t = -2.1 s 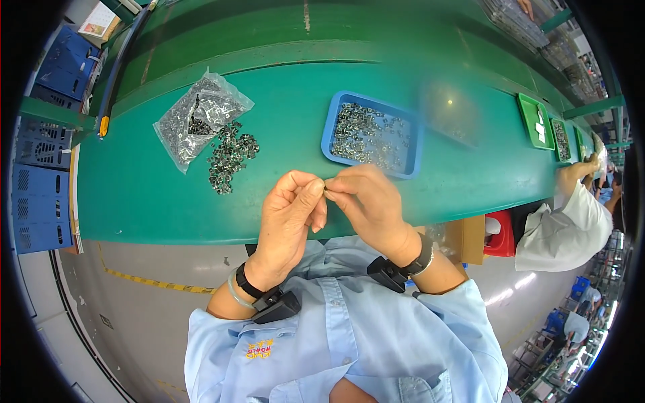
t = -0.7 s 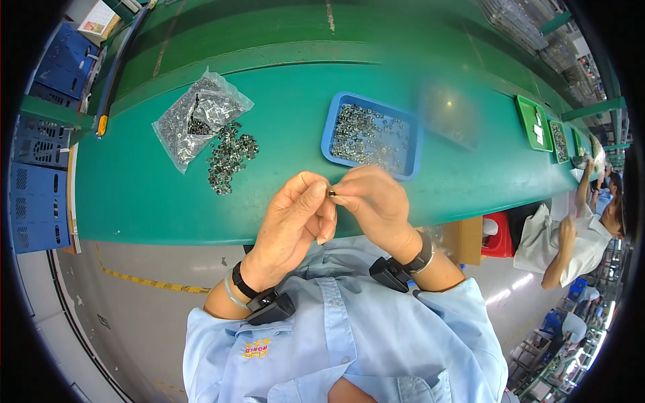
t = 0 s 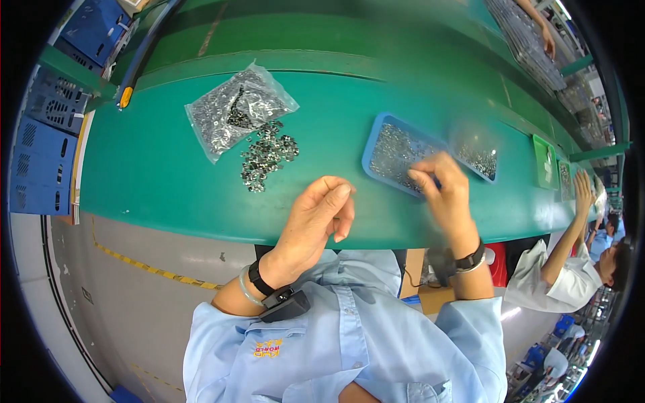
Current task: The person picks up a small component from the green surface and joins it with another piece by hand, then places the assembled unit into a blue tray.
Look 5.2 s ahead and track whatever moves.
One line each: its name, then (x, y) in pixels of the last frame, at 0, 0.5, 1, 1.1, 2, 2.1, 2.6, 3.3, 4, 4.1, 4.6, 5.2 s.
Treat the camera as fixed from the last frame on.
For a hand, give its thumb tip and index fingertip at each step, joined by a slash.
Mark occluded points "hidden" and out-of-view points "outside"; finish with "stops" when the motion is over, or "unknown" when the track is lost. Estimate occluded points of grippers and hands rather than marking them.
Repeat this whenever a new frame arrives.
small black metal component: hidden (283, 126) (311, 176) (325, 185) (354, 195) (354, 195) (360, 202) (368, 204) (375, 204) (377, 207) stops
left hand: (343, 188)/(353, 194) (304, 189)/(313, 194) (300, 177)/(311, 176) (314, 182)/(325, 182) (343, 188)/(356, 192) (344, 189)/(357, 193) (349, 194)/(354, 202) (357, 194)/(364, 203) (362, 198)/(372, 203) (363, 200)/(374, 204) (364, 200)/(372, 205) (368, 198)/(373, 209)
right hand: (413, 175)/(416, 171) (291, 125)/(292, 119) (322, 182)/(319, 170) (334, 191)/(331, 179) (360, 201)/(366, 190) (361, 203)/(367, 192) (363, 212)/(369, 204) (368, 210)/(378, 203) (372, 211)/(382, 204) (374, 213)/(385, 205) (376, 216)/(383, 208) (377, 217)/(384, 210)

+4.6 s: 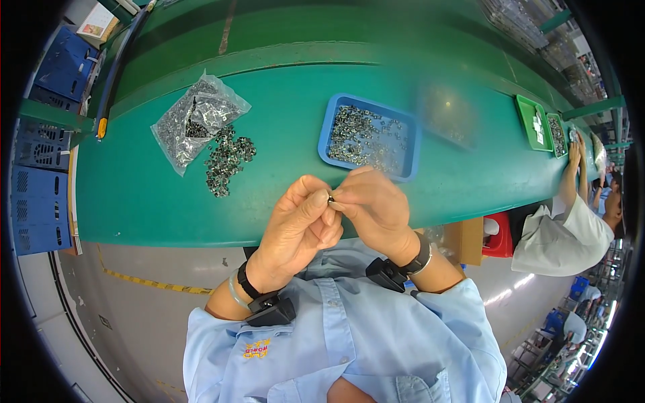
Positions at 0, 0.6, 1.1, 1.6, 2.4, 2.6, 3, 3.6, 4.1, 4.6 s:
left hand: (315, 191)/(326, 194) (320, 188)/(329, 198) (326, 193)/(331, 204) stops

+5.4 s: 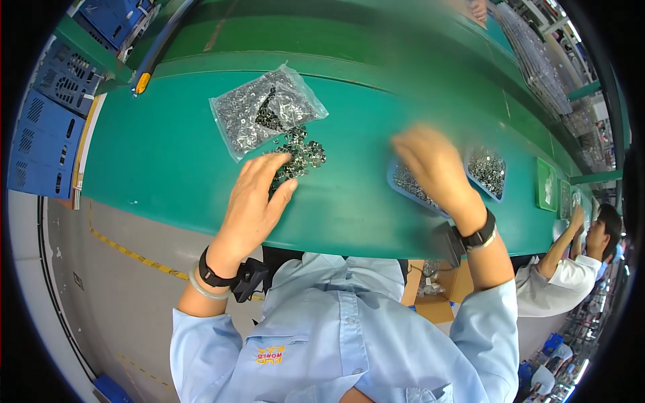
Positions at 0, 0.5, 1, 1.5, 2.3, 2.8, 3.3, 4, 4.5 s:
small black metal component: hidden hidden hidden hidden (371, 197) (370, 205) (372, 211) (379, 220) (389, 219)
pile of small metal components: (296, 158) (306, 159) (311, 164) (303, 169) stops
left hand: (294, 183)/(288, 159) (310, 183)/(310, 155) (326, 201)/(334, 180) (343, 188)/(347, 180) (365, 198)/(373, 194) (361, 204)/(367, 201) (365, 210)/(372, 207) (375, 214)/(376, 217) (383, 216)/(383, 220)
right hand: (404, 149)/(402, 141) (328, 145)/(318, 140) (361, 157)/(358, 149) (366, 172)/(360, 150) (376, 207)/(383, 193) (372, 214)/(378, 199) (377, 219)/(384, 212) (380, 227)/(386, 220) (388, 226)/(397, 218)

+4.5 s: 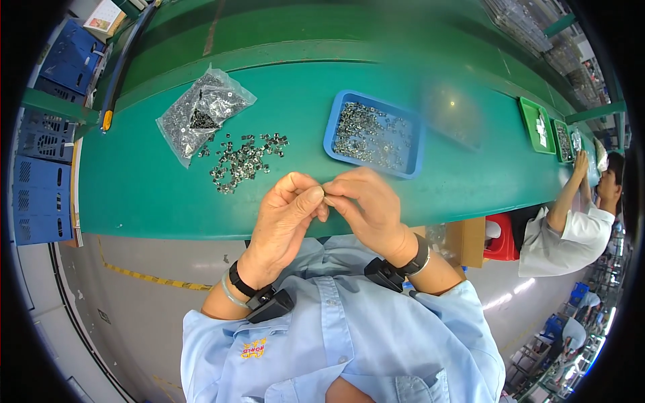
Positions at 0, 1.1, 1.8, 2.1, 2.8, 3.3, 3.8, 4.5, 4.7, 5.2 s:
small black metal component: hidden hidden hidden hidden hidden hidden hidden hidden (287, 144) (302, 178)
left hand: (313, 189)/(317, 193) (315, 186)/(323, 188) (315, 193)/(323, 195) (315, 187)/(324, 194) (319, 188)/(326, 195) (318, 188)/(325, 198) (319, 190)/(326, 194) (275, 184)/(284, 177) (270, 181)/(279, 175) (289, 176)/(298, 179)
right hand: (329, 199)/(332, 189) (335, 196)/(337, 190) (332, 202)/(336, 195) (334, 199)/(338, 192) (335, 198)/(340, 191) (336, 199)/(339, 192) (334, 201)/(337, 194) (311, 145)/(307, 138) (297, 148)/(294, 141) (310, 187)/(309, 176)

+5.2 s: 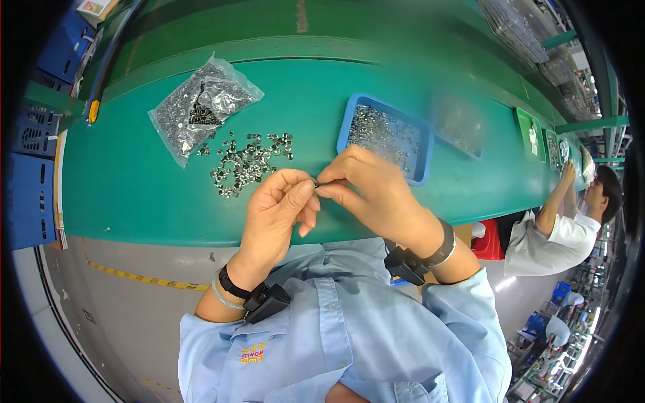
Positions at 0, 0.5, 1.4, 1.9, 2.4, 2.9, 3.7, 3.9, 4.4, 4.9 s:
small black metal component: (317, 184) (336, 196) (344, 205) (344, 201) (347, 197) (350, 206) (350, 202) (349, 203) (347, 201) hidden
left hand: (305, 182)/(312, 185) (326, 192)/(335, 196) (335, 200)/(338, 205) (335, 195)/(340, 201) (332, 191)/(340, 198) (335, 196)/(345, 203) (336, 190)/(342, 201) (337, 192)/(343, 201) (339, 194)/(344, 199) (293, 188)/(302, 185)
right hand: (326, 194)/(326, 183) (345, 206)/(348, 195) (347, 214)/(351, 204) (348, 210)/(350, 200) (350, 205)/(354, 198) (353, 209)/(358, 203) (351, 209)/(357, 201) (350, 209)/(356, 200) (348, 208)/(354, 198) (336, 132)/(334, 121)

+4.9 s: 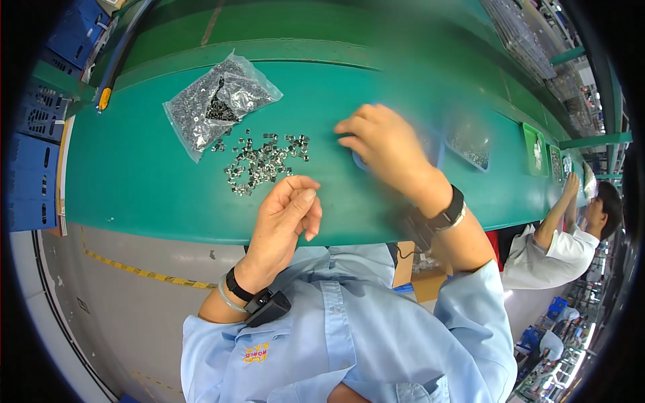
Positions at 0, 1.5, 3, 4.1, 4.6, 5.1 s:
small black metal component: hidden (356, 197) (364, 211) (367, 194) hidden hidden
left hand: (308, 190)/(317, 187) (348, 192)/(353, 195) (351, 200)/(358, 205) (353, 194)/(358, 198) (298, 197)/(305, 196) (292, 186)/(300, 181)
right hand: (352, 137)/(350, 126) (359, 204)/(365, 193) (366, 216)/(371, 207) (373, 196)/(379, 187) (327, 162)/(327, 154) (323, 160)/(324, 153)

